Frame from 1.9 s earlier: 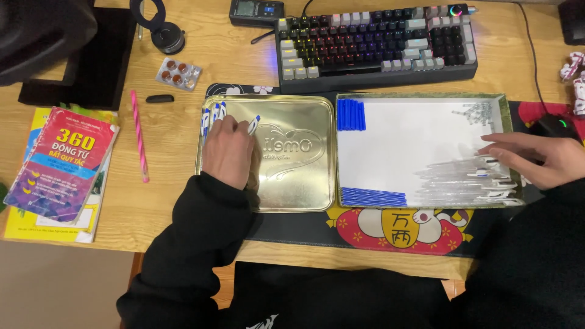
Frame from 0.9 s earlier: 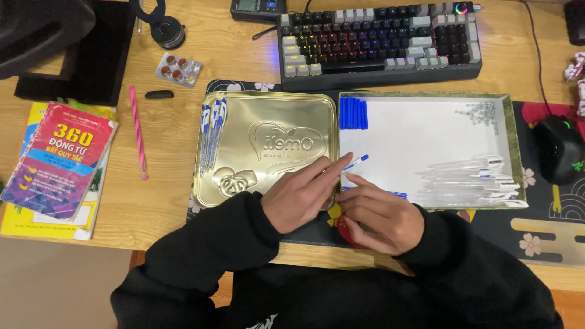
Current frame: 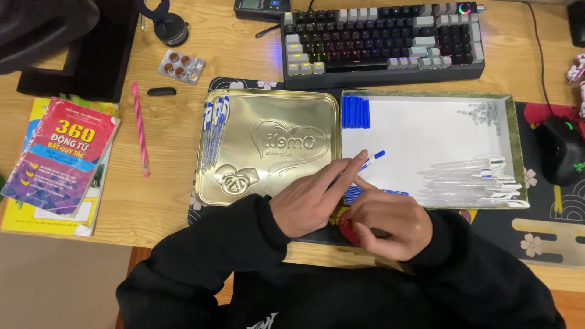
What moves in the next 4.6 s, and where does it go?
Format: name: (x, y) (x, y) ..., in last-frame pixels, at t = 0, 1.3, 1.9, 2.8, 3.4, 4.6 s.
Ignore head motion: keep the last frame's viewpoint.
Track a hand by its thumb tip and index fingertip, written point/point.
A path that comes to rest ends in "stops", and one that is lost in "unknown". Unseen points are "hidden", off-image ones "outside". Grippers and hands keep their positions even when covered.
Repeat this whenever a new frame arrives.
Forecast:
clear pen barrel with white and blue clip: (368, 162) (349, 183) (341, 182) stops
blue pen grip tube: hidden (456, 171) (439, 178) (392, 109) (389, 114) (368, 114)
thin blue ink refill: hidden (402, 175) (392, 179) (391, 176) (386, 174) (381, 174)
left hand: (333, 183)/(366, 156) (316, 184)/(361, 174) (335, 177)/(368, 179) (337, 189)/(371, 179) (337, 186)/(370, 176) (335, 187)/(367, 175)
right hand: (351, 224)/(362, 236) (485, 160)/(458, 170) (461, 164)/(440, 169) (389, 126)/(386, 117) (379, 138)/(384, 127) (368, 138)/(367, 118)

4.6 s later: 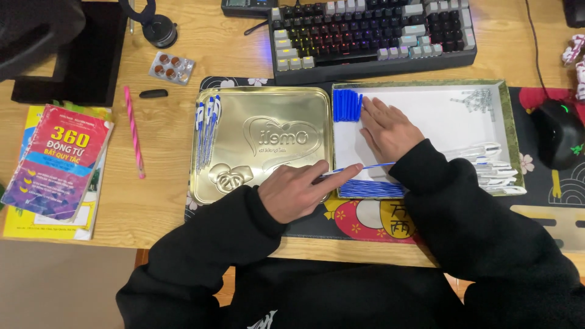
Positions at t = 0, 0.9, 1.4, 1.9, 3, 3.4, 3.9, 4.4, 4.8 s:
thin blue ink refill: (373, 165) (371, 166) (369, 166) (367, 165) (369, 166) (364, 151) (369, 169) (367, 180) hidden
left hand: (328, 181)/(358, 167) (329, 183)/(356, 166) (330, 183)/(356, 167) (328, 182)/(354, 166) (310, 174)/(350, 162) (316, 172)/(348, 159) (316, 173)/(348, 158) (318, 174)/(348, 159) (321, 176)/(355, 161)
right hand: (361, 131)/(360, 110) (364, 129)/(360, 110) (363, 131)/(355, 110) (365, 133)/(362, 115) (402, 170)/(386, 161) (385, 155)/(382, 147) (369, 176)/(365, 165) (368, 188)/(361, 179) (358, 178)/(351, 163)

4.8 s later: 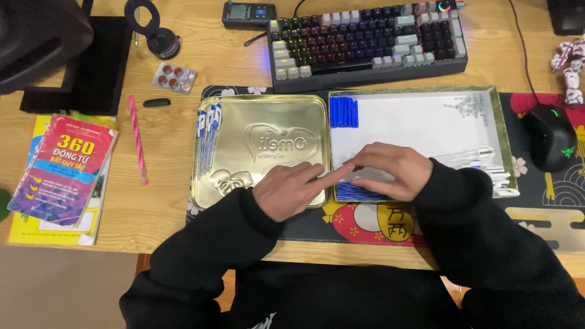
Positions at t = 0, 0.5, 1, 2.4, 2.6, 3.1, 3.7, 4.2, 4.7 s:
clear pen barrel with white and blue clip: (327, 173) (339, 177) (342, 179) (340, 181) (336, 170) stops
left hand: (318, 180)/(350, 165) (320, 176)/(342, 172) (328, 176)/(344, 174) (337, 186)/(338, 178) (322, 167)/(332, 165) (315, 159)/(330, 160) stops
right hand: (354, 182)/(347, 168) (350, 179)/(347, 176) (349, 183)/(347, 180) (349, 184)/(349, 182) (358, 170)/(356, 169) (343, 194)/(343, 186) (338, 195)/(341, 190) (342, 185)/(346, 181) (352, 172)/(353, 168)

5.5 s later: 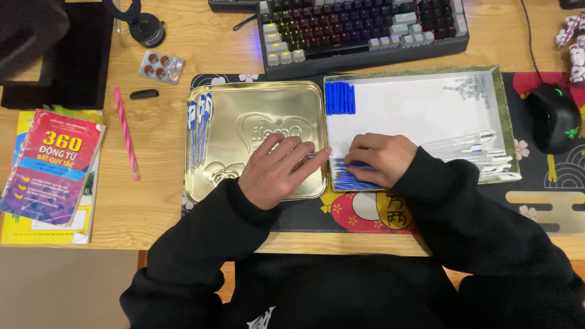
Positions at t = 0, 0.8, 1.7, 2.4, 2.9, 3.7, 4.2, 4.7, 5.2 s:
right hand: (347, 170)/(350, 163) (365, 149)/(372, 147) (358, 173)/(360, 167) (375, 159)/(381, 152) (502, 62)/(515, 68) (385, 151)/(375, 142) (373, 180)/(360, 167) (405, 170)/(390, 150) (415, 178)/(400, 157)

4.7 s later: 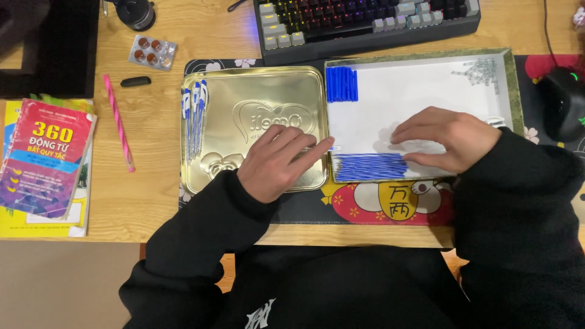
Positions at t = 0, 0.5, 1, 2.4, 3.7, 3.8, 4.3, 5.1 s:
clear pen barrel with white and blue clip: hidden hidden hidden (338, 155) (469, 134) (483, 139) (478, 138) (436, 103)
left hand: (303, 140)/(328, 137) (305, 140)/(328, 135) (306, 144)/(330, 140) (318, 158)/(333, 149) (334, 173)/(344, 142) (331, 171)/(343, 142) (326, 164)/(340, 141) (266, 117)/(260, 101)
right hand: (408, 161)/(394, 141) (418, 168)/(403, 147) (410, 163)/(399, 149) (375, 178)/(357, 160) (495, 135)/(474, 129) (513, 142)/(488, 132) (516, 142)/(499, 137) (463, 125)/(450, 100)

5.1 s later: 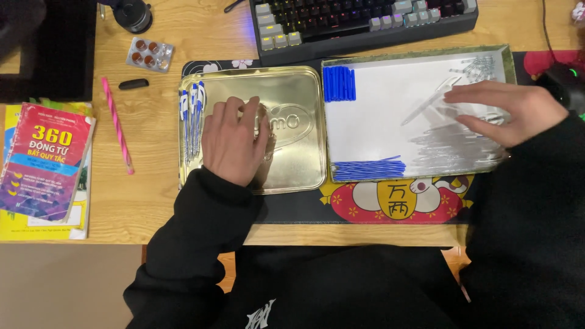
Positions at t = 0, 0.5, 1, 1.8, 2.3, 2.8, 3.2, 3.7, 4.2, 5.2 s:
clear pen barrel with white and blue clip: (433, 101) (443, 89) (475, 124) (477, 125) (477, 122) hidden hidden hidden hidden hidden
thin blue ink refill: hidden (364, 147) (364, 147) (364, 147) (364, 147) (364, 147) (358, 150) (359, 163) hidden hidden
left hand: (263, 117)/(257, 101) (270, 122)/(266, 106) (271, 123)/(268, 108) (273, 124)/(271, 109) (273, 125)/(271, 109) (274, 126)/(271, 110) (274, 129)/(271, 113) (272, 127)/(269, 111) (252, 121)/(237, 98) (230, 110)/(219, 90)
right hand: (461, 123)/(448, 98) (441, 121)/(426, 100) (463, 129)/(463, 120) (454, 126)/(461, 122) (460, 124)/(465, 119) (435, 128)/(430, 111) (380, 165)/(374, 150) (378, 174)/(370, 164) stops

